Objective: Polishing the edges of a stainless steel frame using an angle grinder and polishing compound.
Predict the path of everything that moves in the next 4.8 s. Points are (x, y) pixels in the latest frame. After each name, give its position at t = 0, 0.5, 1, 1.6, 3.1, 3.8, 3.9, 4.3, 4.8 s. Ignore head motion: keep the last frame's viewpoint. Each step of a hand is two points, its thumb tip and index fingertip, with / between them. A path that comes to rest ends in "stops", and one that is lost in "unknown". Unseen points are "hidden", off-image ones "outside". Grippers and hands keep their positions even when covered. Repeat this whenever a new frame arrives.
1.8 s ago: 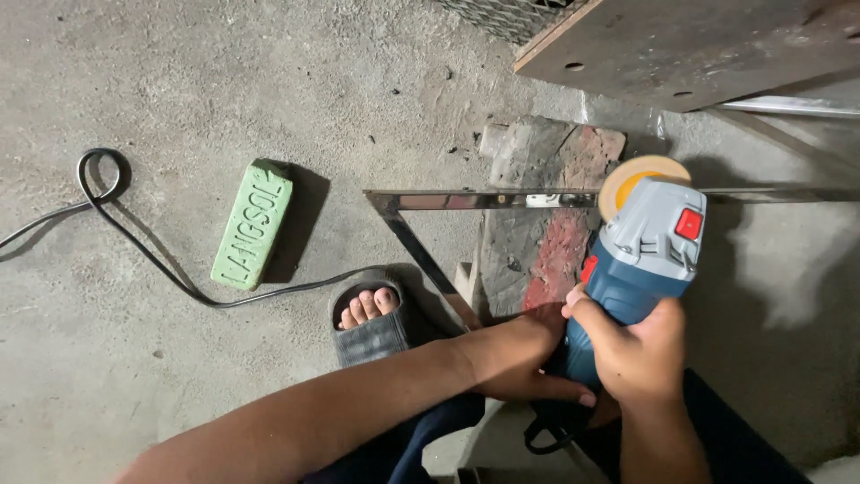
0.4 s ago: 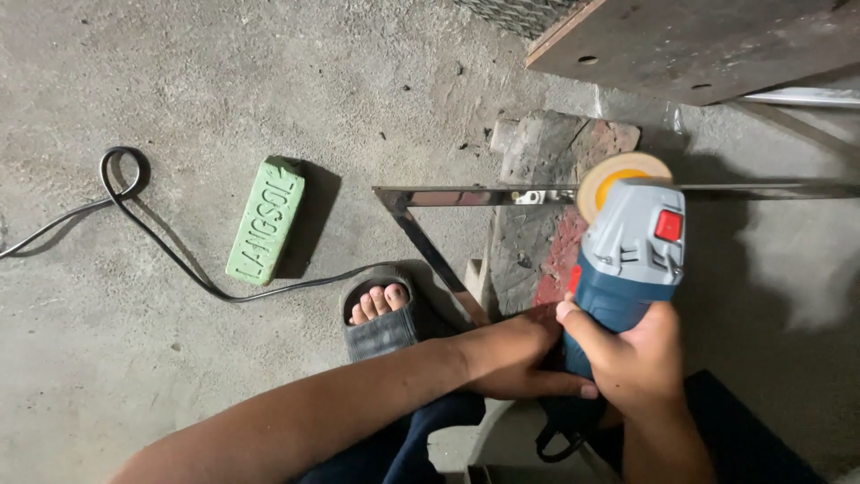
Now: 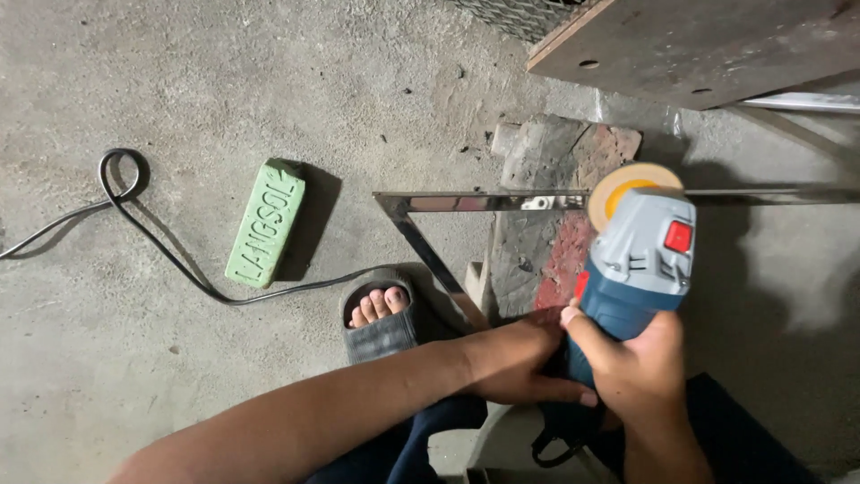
blue and grey angle grinder: (632, 272) (613, 277) (659, 271) (665, 276) (650, 272) (660, 274) (655, 276) (666, 278) (629, 281)
left hand: (580, 402)/(590, 350) (568, 411)/(575, 363) (589, 403)/(587, 351) (528, 371)/(572, 330) (523, 365)/(566, 340) (514, 366)/(550, 344) (517, 365)/(540, 343) (521, 370)/(561, 343) (515, 362)/(551, 342)
right hand: (575, 318)/(584, 298) (564, 327)/(580, 305) (598, 317)/(614, 288) (608, 316)/(622, 290) (596, 307)/(601, 291) (603, 311)/(609, 297) (600, 312)/(607, 297) (604, 312)/(610, 300) (579, 318)/(592, 297)

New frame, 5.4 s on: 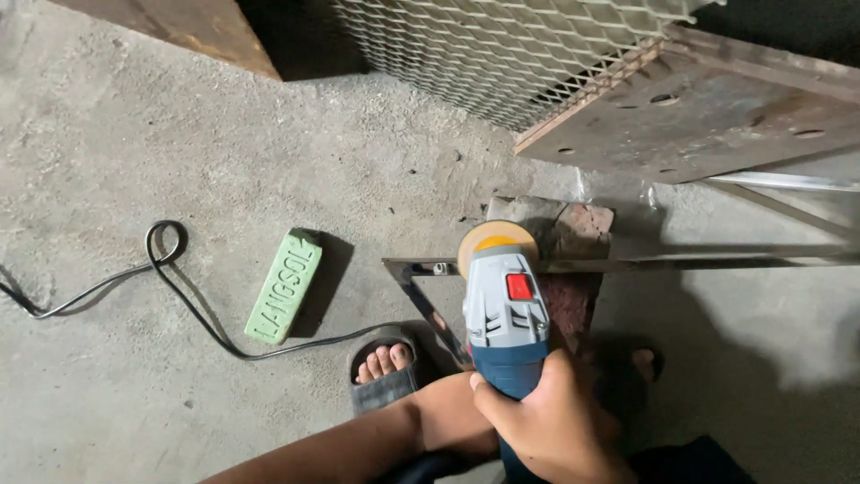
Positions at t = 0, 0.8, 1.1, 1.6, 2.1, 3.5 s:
blue and grey angle grinder: (508, 336) (486, 334) (485, 334) (506, 343) (551, 357) (500, 386)
green polishing compound bar: (284, 288) (284, 288) (284, 288) (284, 288) (279, 294) (347, 378)
left hand: (484, 431)/(479, 423) (489, 400)/(489, 396) (555, 431)/(557, 423) (522, 424)/(529, 416) (315, 314)/(258, 277) (370, 413)/(342, 353)
right hand: (482, 387)/(526, 365) (454, 387)/(486, 361) (457, 392)/(484, 354) (470, 407)/(478, 365) (507, 422)/(523, 369) (468, 474)/(493, 386)

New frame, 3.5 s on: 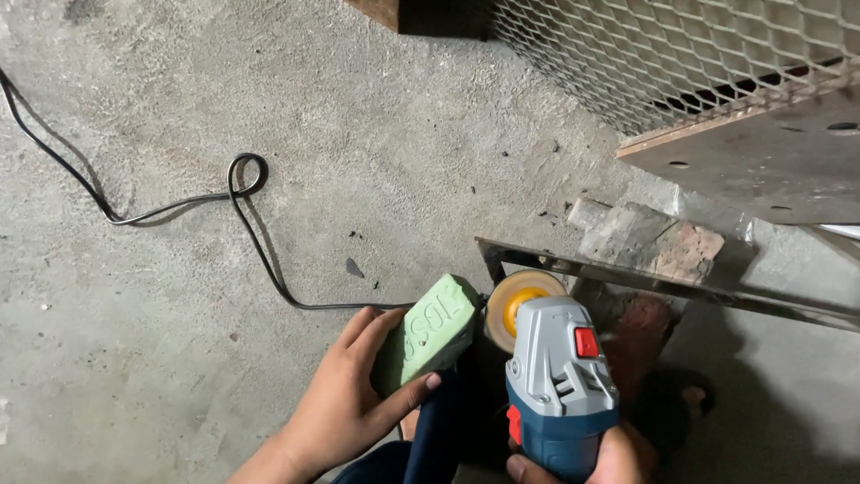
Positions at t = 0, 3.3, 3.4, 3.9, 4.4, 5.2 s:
blue and grey angle grinder: (559, 387) (583, 404) (590, 395) (581, 356) (576, 333) (579, 330)
green polishing compound bar: (421, 342) (423, 341) (416, 332) (376, 252) stops
left hand: (432, 381)/(412, 316) (432, 368)/(423, 326) (420, 353)/(411, 314) (390, 274)/(367, 228) (509, 391)/(517, 356) (530, 390)/(544, 374)
right hand: (510, 465)/(550, 385) (537, 473)/(581, 360) (540, 470)/(579, 376) (537, 425)/(551, 369) (526, 395)/(534, 360) (528, 394)/(538, 362)

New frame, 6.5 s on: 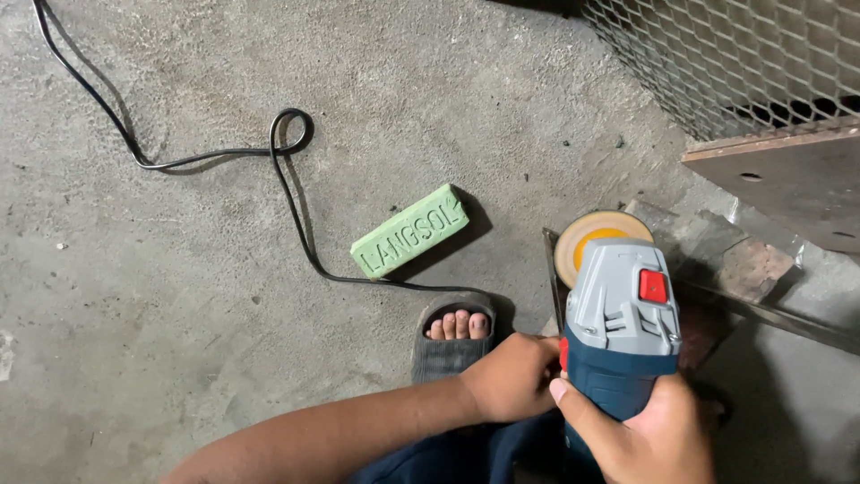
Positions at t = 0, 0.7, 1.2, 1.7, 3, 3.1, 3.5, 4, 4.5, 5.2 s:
blue and grey angle grinder: (618, 333) (609, 330) (610, 335) (618, 344) (605, 350) (615, 345) (607, 344) (612, 343) (625, 335) (632, 331)
right hand: (563, 395)/(579, 357) (553, 389)/(563, 352) (555, 393)/(568, 358) (559, 397)/(570, 373) (552, 401)/(568, 368) (553, 398)/(568, 366) (552, 397)/(567, 372) (554, 395)/(567, 370) (561, 388)/(572, 369) (561, 382)/(577, 358)

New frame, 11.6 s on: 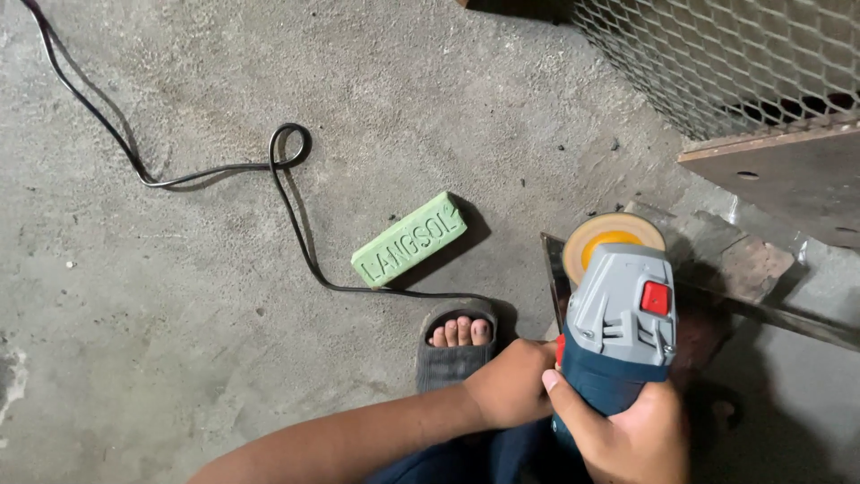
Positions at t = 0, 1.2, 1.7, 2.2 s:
blue and grey angle grinder: (617, 337) (639, 352) (620, 350) (635, 339)

